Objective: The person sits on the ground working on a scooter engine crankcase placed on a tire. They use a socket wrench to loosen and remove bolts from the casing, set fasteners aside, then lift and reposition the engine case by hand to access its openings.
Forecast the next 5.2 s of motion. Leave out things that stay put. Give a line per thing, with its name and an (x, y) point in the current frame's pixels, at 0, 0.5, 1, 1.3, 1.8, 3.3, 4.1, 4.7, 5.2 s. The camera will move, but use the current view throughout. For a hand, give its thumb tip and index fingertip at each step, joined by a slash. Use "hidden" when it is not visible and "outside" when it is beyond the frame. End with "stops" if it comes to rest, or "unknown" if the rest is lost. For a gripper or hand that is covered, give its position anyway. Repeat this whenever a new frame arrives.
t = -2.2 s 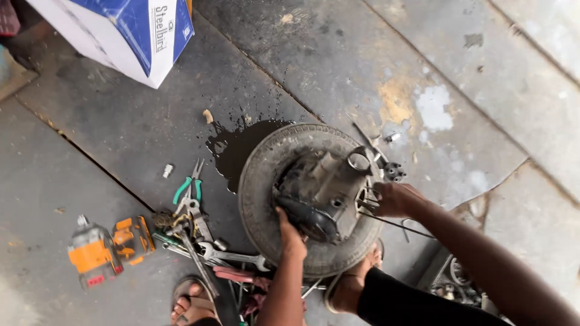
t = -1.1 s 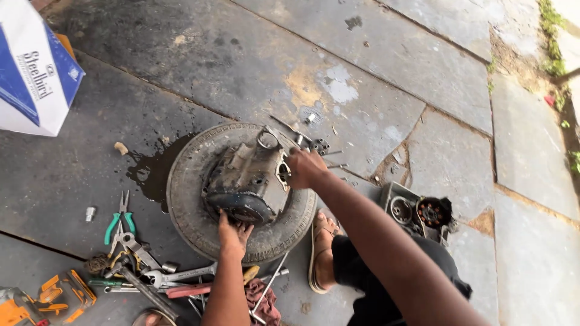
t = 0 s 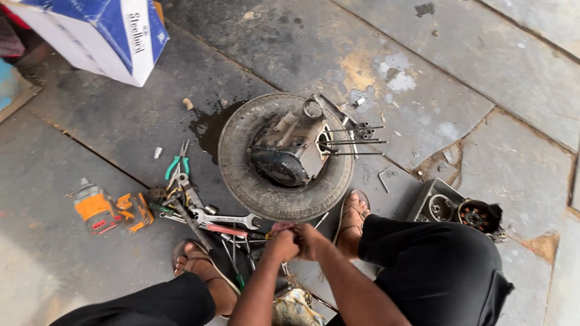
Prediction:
dark red rag: (295, 237) (327, 220) (329, 214) (327, 208) (332, 207) (333, 207) (335, 208) (291, 247) (290, 226)
metal-handled hammer: (190, 223) (190, 223) (175, 229) (167, 214) (250, 195) (247, 211) (211, 170) (184, 238) hidden
left hand: (290, 247)/(291, 241) (289, 223)/(283, 225) (192, 233)/(182, 238) (177, 222)/(171, 225) (252, 197)/(249, 197) (256, 215)/(247, 219) (229, 175)/(227, 169) (215, 208)/(207, 207) (264, 164)/(276, 179)
right hand: (293, 228)/(284, 238) (337, 211)/(328, 214) (306, 212)/(320, 214) (301, 207)/(330, 204) (301, 207)/(333, 204) (303, 211)/(335, 206) (305, 208)/(334, 205) (275, 264)/(278, 258) (316, 108)/(326, 107)

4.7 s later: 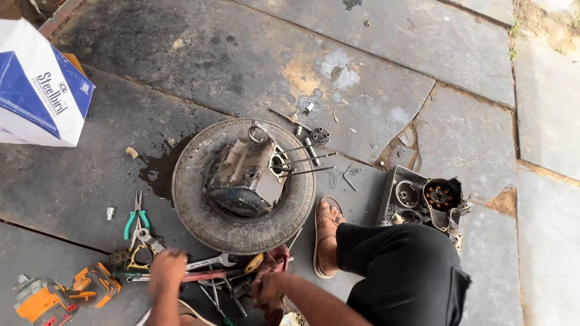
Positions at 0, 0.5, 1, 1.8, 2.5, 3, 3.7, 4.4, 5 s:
dark red rag: (272, 276) (258, 265) stops
left hand: (185, 254)/(177, 254) (226, 198)/(245, 207) (224, 210)/(240, 207) (219, 201)/(237, 199) (226, 198)/(243, 198) (204, 196)/(227, 200) (213, 196)/(229, 206) (214, 183)/(228, 196) (211, 188)/(227, 198)
right hand: (259, 297)/(263, 288) (266, 134)/(278, 129) (258, 131)/(260, 136) (276, 137)/(270, 137) (286, 139)/(281, 142) (276, 152)/(271, 154) (283, 159)/(278, 161) (286, 146)/(283, 151) (279, 146)/(280, 155)

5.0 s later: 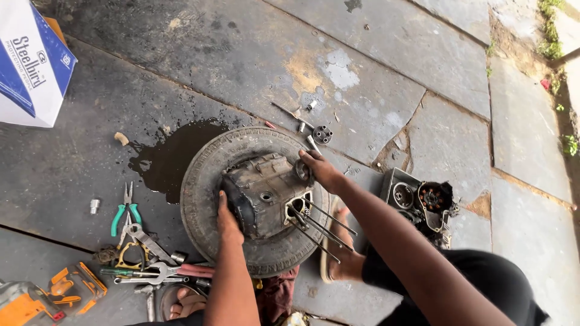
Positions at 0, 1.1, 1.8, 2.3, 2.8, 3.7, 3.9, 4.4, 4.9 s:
engine crankcase with long studs: (267, 195) (273, 204) (266, 204) (274, 204) (270, 202) (265, 207) (267, 201) (261, 202) (259, 205)
left hand: (221, 193)/(233, 202) (227, 197)/(242, 205) (222, 205)/(232, 211) (231, 199)/(235, 208) (224, 199)/(238, 203) (223, 218)/(234, 217) (225, 210)/(236, 208) (222, 218)/(235, 212) (219, 221)/(228, 214)
right hand: (301, 154)/(298, 162) (302, 166)/(304, 168) (303, 186)/(304, 182) (318, 195)/(317, 188) (308, 165)/(304, 165) (307, 170)/(302, 157) (312, 163)/(309, 150) (310, 167)/(306, 155) (293, 143)/(289, 144)

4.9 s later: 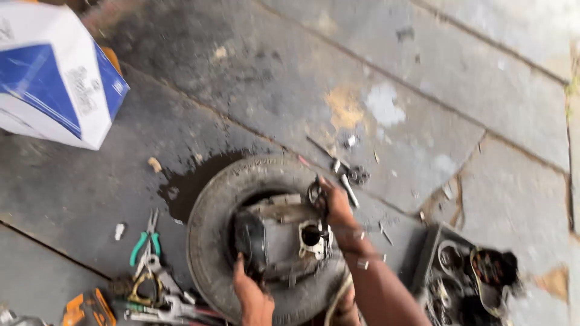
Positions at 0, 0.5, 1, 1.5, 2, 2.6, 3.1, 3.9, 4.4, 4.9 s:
engine crankcase with long studs: (279, 237) (270, 211) (262, 212) (260, 235) (262, 205) (263, 192) (249, 198) (255, 192) (270, 204) (286, 234)
worn scooter tire: (269, 240) (269, 240) (269, 240) (252, 239) (238, 214) (248, 202) (248, 200) (257, 195) (262, 205) (287, 239)
left hand: (237, 253)/(247, 244) (236, 230)/(235, 239) (228, 250)/(218, 245) (220, 253)/(207, 251) (209, 229)/(201, 224) (197, 217)/(176, 213) (199, 222)/(181, 216) (202, 222)/(184, 217) (223, 244)/(197, 235) (278, 243)/(267, 213)
right hand: (320, 174)/(315, 175) (298, 146)/(298, 153) (330, 149)/(320, 157) (326, 247)/(343, 210) (331, 144)/(322, 147) (341, 121)/(324, 132) (322, 157)/(308, 167) (286, 127)/(282, 139) (312, 186)/(308, 183) (295, 246)/(295, 234)

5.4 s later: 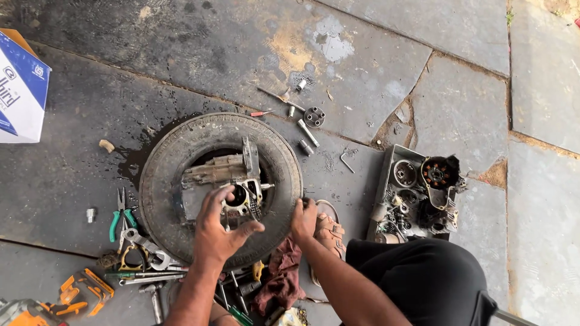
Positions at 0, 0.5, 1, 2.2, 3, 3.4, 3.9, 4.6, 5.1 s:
engine crankcase with long studs: (217, 188) (206, 178) (203, 173) (211, 190) (204, 155) (202, 171) (197, 200) (206, 202) (208, 196)
worn scooter tire: (221, 192) (204, 175) (204, 175) (216, 190) (203, 174) (201, 183) (204, 194) (208, 197) (209, 198)
left hand: (262, 227)/(231, 188) (235, 184)/(229, 193) (220, 153)/(222, 165) (238, 216)/(242, 215) (221, 73)/(225, 95) (225, 98)/(214, 103) (209, 168)/(190, 155) (221, 176)/(209, 161) (209, 163)/(194, 143)
right hand: (298, 201)/(309, 200) (257, 212)/(272, 204) (256, 208)/(267, 195) (289, 217)/(300, 206) (265, 190)/(301, 177) (265, 186)/(298, 169) (268, 172)/(289, 145) (274, 195)/(296, 172) (275, 195)/(297, 172)

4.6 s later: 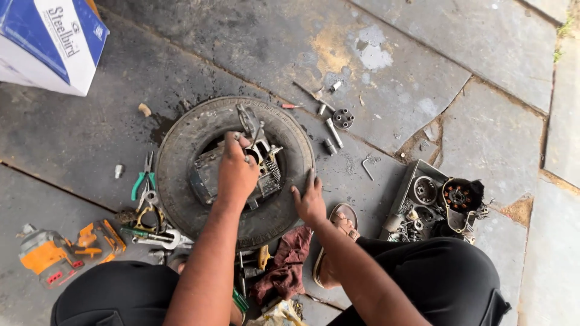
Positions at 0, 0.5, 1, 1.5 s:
left hand: (250, 156)/(243, 139) (241, 144)/(230, 122) (243, 140)/(226, 116) (247, 137)/(230, 113)

